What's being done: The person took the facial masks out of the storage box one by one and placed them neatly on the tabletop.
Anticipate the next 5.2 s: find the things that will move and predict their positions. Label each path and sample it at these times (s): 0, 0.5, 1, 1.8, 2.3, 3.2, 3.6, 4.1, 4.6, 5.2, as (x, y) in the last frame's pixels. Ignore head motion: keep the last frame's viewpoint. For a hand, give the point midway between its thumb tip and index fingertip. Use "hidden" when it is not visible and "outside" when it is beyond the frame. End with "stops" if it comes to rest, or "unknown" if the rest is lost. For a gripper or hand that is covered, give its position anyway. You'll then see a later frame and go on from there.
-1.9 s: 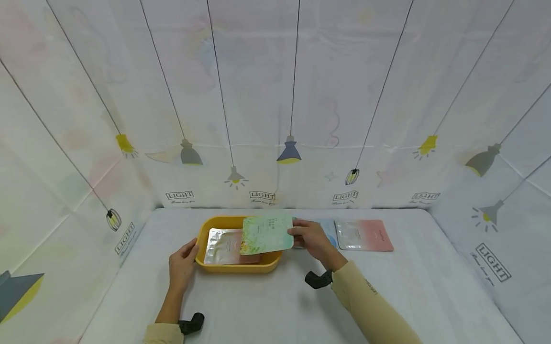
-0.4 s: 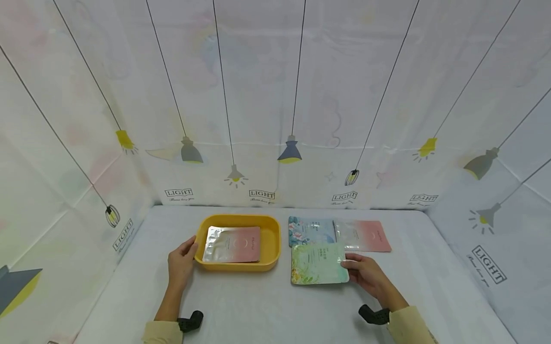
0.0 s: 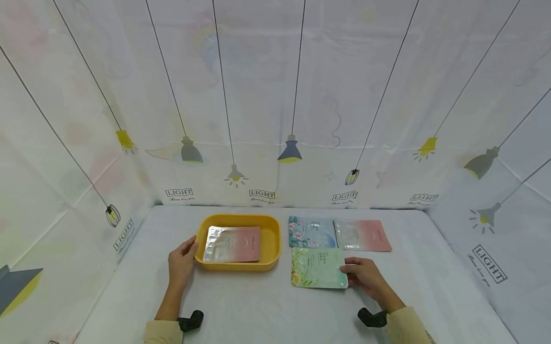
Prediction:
right hand: (346, 262) (346, 264) (350, 261) (331, 241) (317, 231) (285, 224) (270, 229) (259, 238) stops

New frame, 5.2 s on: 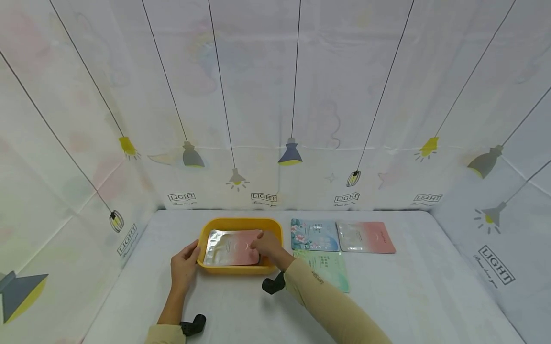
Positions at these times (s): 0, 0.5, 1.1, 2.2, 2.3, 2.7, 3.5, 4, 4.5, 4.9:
pink and silver facial mask packet: (233, 247) (233, 248) (233, 248) (232, 246) (232, 246) (231, 247) (243, 240) (254, 239) (268, 239) (281, 238)
right hand: (261, 243) (260, 246) (261, 247) (261, 240) (261, 240) (261, 240) (272, 231) (283, 230) (298, 232) (312, 232)

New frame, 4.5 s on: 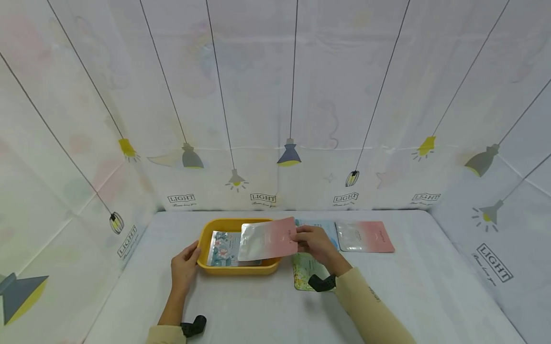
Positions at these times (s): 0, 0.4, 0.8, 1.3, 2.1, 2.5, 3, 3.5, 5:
pink and silver facial mask packet: (268, 239) (281, 238) (301, 239) (321, 247) (357, 260) (368, 265) (376, 269) stops
right hand: (297, 232) (312, 232) (332, 234) (352, 242) (386, 256) (399, 259) (405, 262) (408, 265) (403, 257)

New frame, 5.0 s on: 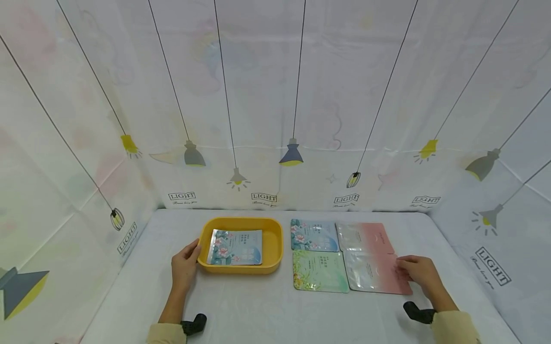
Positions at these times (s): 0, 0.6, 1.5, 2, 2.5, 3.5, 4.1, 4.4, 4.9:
right hand: (402, 259) (383, 250) (361, 236) (347, 230) (331, 222) (296, 220) (279, 224) (272, 229) (264, 240)

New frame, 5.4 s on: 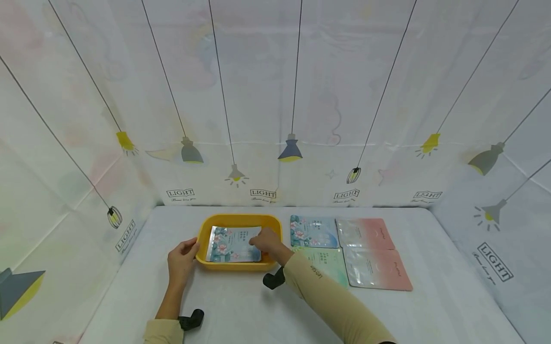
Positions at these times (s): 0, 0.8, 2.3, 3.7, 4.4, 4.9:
blue floral facial mask packet: (234, 245) (230, 244) (229, 242) (239, 235) (253, 231) (262, 232)
right hand: (260, 241) (258, 239) (254, 240) (266, 229) (280, 227) (291, 229)

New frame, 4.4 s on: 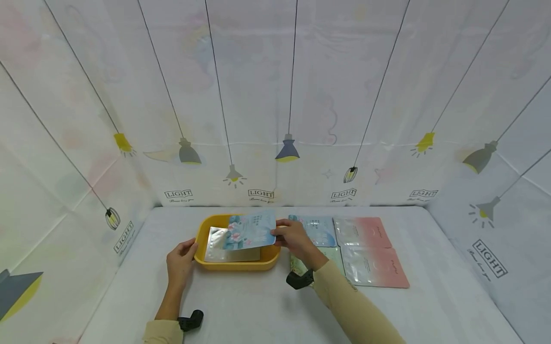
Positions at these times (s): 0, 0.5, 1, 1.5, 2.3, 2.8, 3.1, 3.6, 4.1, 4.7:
blue floral facial mask packet: (251, 231) (260, 232) (272, 235) (290, 240) (317, 269) (321, 296) (325, 305) (322, 312) stops
right hand: (278, 227) (289, 228) (301, 231) (319, 237) (348, 268) (348, 294) (352, 303) (354, 309) (357, 309) (357, 284)

